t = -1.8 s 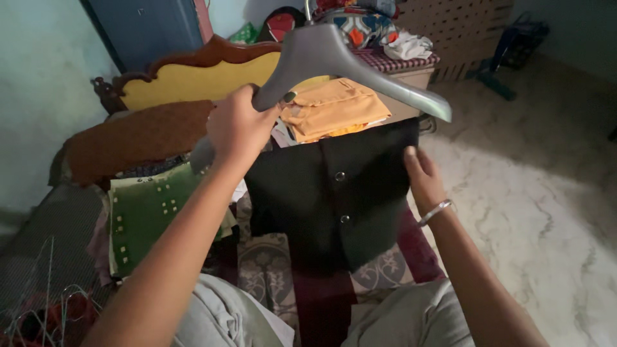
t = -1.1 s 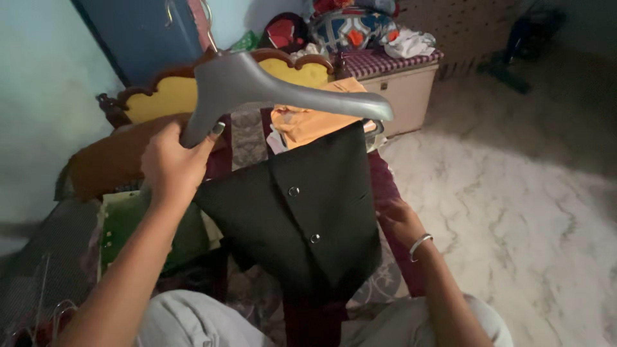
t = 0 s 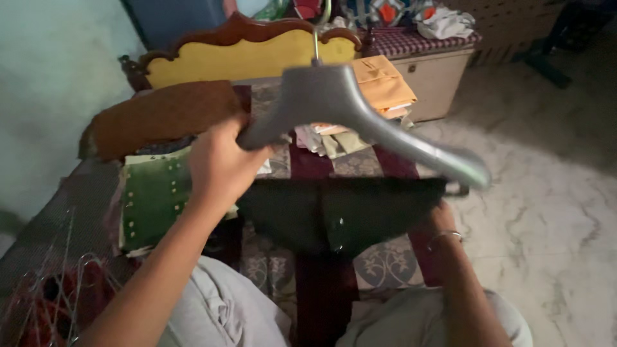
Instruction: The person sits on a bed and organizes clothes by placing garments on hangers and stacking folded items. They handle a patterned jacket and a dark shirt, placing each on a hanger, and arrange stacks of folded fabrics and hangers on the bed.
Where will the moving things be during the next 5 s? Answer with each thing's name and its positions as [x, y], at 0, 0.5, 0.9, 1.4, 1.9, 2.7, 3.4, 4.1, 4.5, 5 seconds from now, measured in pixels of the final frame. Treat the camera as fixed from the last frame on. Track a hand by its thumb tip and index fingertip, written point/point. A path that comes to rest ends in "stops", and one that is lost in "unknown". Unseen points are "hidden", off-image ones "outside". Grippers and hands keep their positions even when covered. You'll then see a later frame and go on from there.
gray plastic suit hanger: [320, 96] [300, 68] [317, 91] [342, 97] [365, 63] [347, 23] [354, 14] [352, 267] [335, 250] [365, 230]
black buttoned shirt: [337, 214] [344, 211] [346, 212] [355, 219] [376, 209] [373, 195] [351, 163] [354, 229] [353, 244] [373, 240]
left hand: [277, 144]/[258, 130] [275, 118]/[255, 117] [292, 137]/[268, 138] [277, 172]/[264, 160] [265, 162]/[260, 145] [234, 140]/[232, 118] [241, 97]/[230, 71] [256, 292]/[268, 264] [282, 291]/[281, 264] [278, 238]/[277, 230]
right hand: [427, 194]/[425, 195] [442, 186]/[441, 184] [375, 136]/[394, 95] [392, 142]/[404, 127] [434, 132]/[434, 111] [406, 120]/[411, 98] [420, 82]/[434, 56] [416, 310]/[402, 270] [398, 293]/[393, 265] [423, 281]/[428, 270]

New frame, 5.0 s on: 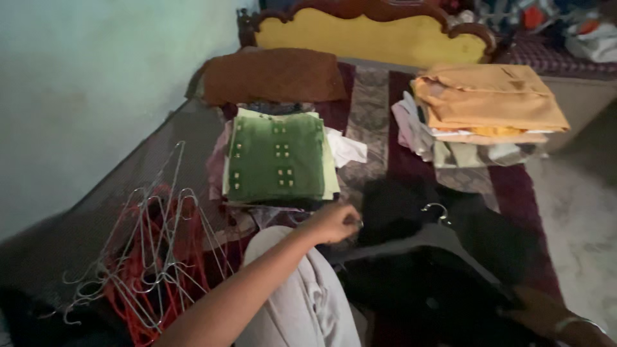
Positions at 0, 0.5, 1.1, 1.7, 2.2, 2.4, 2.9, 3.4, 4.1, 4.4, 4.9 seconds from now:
gray plastic suit hanger: [436, 237] [443, 258] stops
green-topped stack of folded clothes: [278, 159] [273, 174] [290, 162] [288, 167] [287, 171] [287, 168] [283, 170] [287, 173] [284, 178] [303, 198] [304, 203]
left hand: [359, 227]/[357, 218] [239, 167]/[217, 178] [255, 166]/[247, 178] [253, 170]/[246, 177] [255, 161]/[243, 171] [253, 161]/[237, 172] [250, 165]/[243, 174] [249, 169]/[240, 177] [244, 174]/[250, 183] [260, 195]/[230, 191] [231, 203]/[230, 216]
right hand: [498, 309]/[504, 298] [343, 180]/[344, 192] [326, 177]/[327, 189] [322, 173]/[319, 179] [332, 182]/[326, 186] [328, 180]/[321, 185] [322, 174]/[316, 180] [325, 176]/[319, 183] [321, 173]/[335, 172] [339, 194]/[332, 199] [341, 196]/[337, 202]

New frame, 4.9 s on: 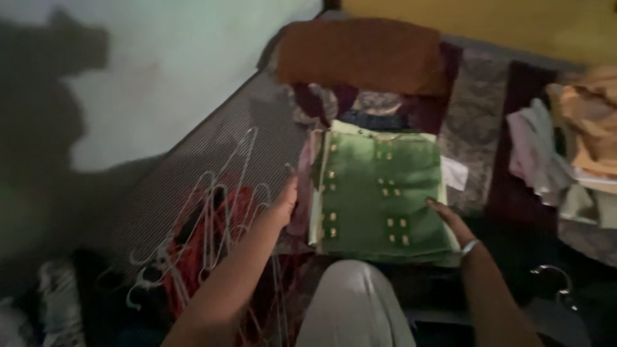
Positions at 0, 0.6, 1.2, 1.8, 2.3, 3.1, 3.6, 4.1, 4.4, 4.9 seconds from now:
small white cloth: [454, 174] [454, 174] [454, 174] [454, 174] [454, 174] [454, 174] [453, 162] [452, 149] [518, 44] [295, 153]
bunch of red and silver wire hangers: [214, 241] [214, 241] [229, 247] [227, 251] [200, 262] [203, 250] stops
left hand: [304, 180]/[298, 190] [183, 210]/[157, 216] [192, 231]/[181, 228] [207, 219]/[205, 215] [165, 246]/[141, 234] [386, 151]/[363, 121] [390, 176]/[382, 149] [391, 175]/[382, 149] [395, 175]/[385, 147] [264, 127]/[241, 118]
right hand: [431, 198]/[420, 199] [404, 169]/[410, 153] [274, 234]/[299, 223] [247, 242]/[275, 211] [227, 258]/[254, 218] [377, 208]/[372, 197] [434, 170]/[451, 147] [486, 125]/[484, 122] [534, 31]/[527, 32] [358, 176]/[350, 176]

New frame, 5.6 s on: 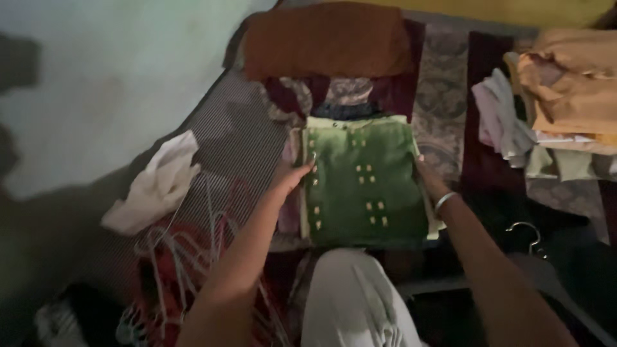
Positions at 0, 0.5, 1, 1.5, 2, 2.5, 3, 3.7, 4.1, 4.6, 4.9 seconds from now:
green-topped stack of folded clothes: [364, 181] [363, 192] [351, 184] [219, 183] [259, 166] [386, 170] [451, 94] [432, 114] [433, 93] stops
maroon striped patterned bedsheet: [443, 164] [443, 164] [443, 164] [443, 164] [443, 164] [443, 164] [443, 164] [443, 164] [371, 199] [317, 195] [313, 196]
left hand: [312, 161]/[301, 162] [395, 162]/[379, 129] [328, 153]/[328, 140] unknown
right hand: [420, 154]/[406, 159] [429, 154]/[407, 165] [429, 143]/[394, 150] [258, 184]/[255, 145] [293, 164]/[294, 146] [376, 177]/[377, 175] [422, 119]/[428, 120] [446, 184]/[448, 178] [317, 189]/[323, 173] [239, 270]/[241, 239] [238, 286]/[238, 265]

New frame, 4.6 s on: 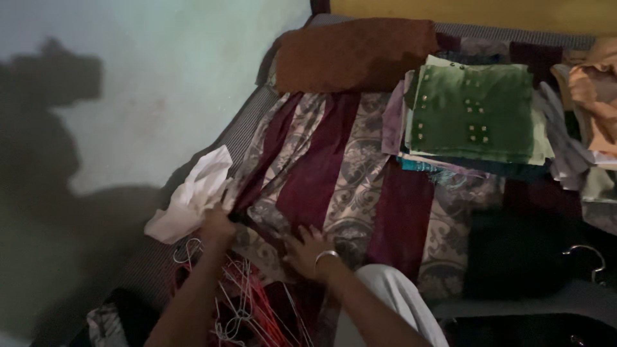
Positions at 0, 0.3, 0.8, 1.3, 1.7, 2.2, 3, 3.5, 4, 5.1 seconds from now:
gray plastic suit hanger: [590, 299] [590, 299] [590, 299] [590, 299] [590, 299] [590, 299] [590, 299] [577, 273] outside outside
black buttoned shirt: [545, 275] [545, 275] [545, 275] [545, 275] [545, 275] [545, 275] [545, 275] [525, 292] [549, 284] [499, 172]
small white cloth: [193, 196] [193, 196] [193, 196] [193, 196] [193, 196] [177, 209] [123, 257] stops
maroon striped patterned bedsheet: [357, 202] [352, 201] [357, 182] [329, 175] [318, 180] [341, 188] stops
left hand: [236, 224]/[220, 208] [259, 208]/[247, 187] [269, 155]/[262, 141] [222, 146]/[214, 133] [252, 172]/[250, 156] [220, 202]/[209, 189] [345, 215]/[345, 191] [502, 305]/[493, 270] [551, 284]/[505, 253] [514, 20]/[478, 5]
right hand: [288, 260]/[289, 235] [287, 275]/[286, 258] [311, 190]/[315, 179] [290, 197]/[292, 181] [280, 215]/[279, 203] [273, 255]/[275, 247] [430, 205]/[434, 186] outside outside outside

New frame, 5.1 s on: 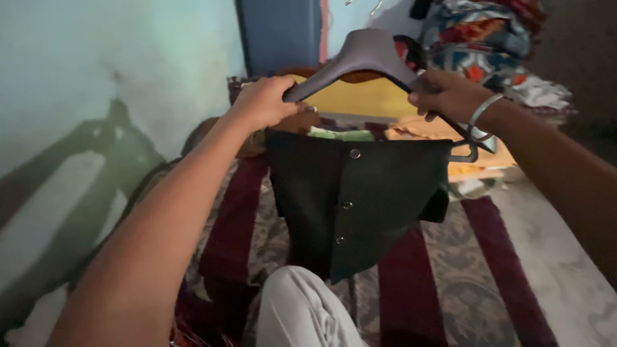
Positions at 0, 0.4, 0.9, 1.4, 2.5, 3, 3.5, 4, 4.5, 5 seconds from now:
gray plastic suit hanger: [368, 53] [257, 58] [178, 32] [217, 252] [204, 287] [196, 279] stops
black buttoned shirt: [349, 198] [263, 181] [195, 125] [208, 199] [196, 211] stops
bunch of red and silver wire hangers: [137, 320] [137, 320] [137, 320] [137, 320] outside outside outside outside outside outside
silver wire hanger: hidden hidden hidden hidden hidden hidden [169, 331] outside [184, 319] outside
left hand: [305, 109]/[289, 102] [217, 113]/[203, 105] [143, 77]/[125, 57] [178, 264]/[179, 245] [123, 319]/[130, 298] outside [93, 341]/[89, 341] [118, 324]/[99, 298] [159, 314]/[152, 311] [164, 313]/[175, 319]
right hand: [409, 98]/[417, 89] [300, 95]/[305, 83] [225, 67]/[226, 45] [258, 242]/[247, 230] [194, 291]/[191, 278] outside [163, 330]/[164, 331] outside [186, 318]/[183, 332] outside

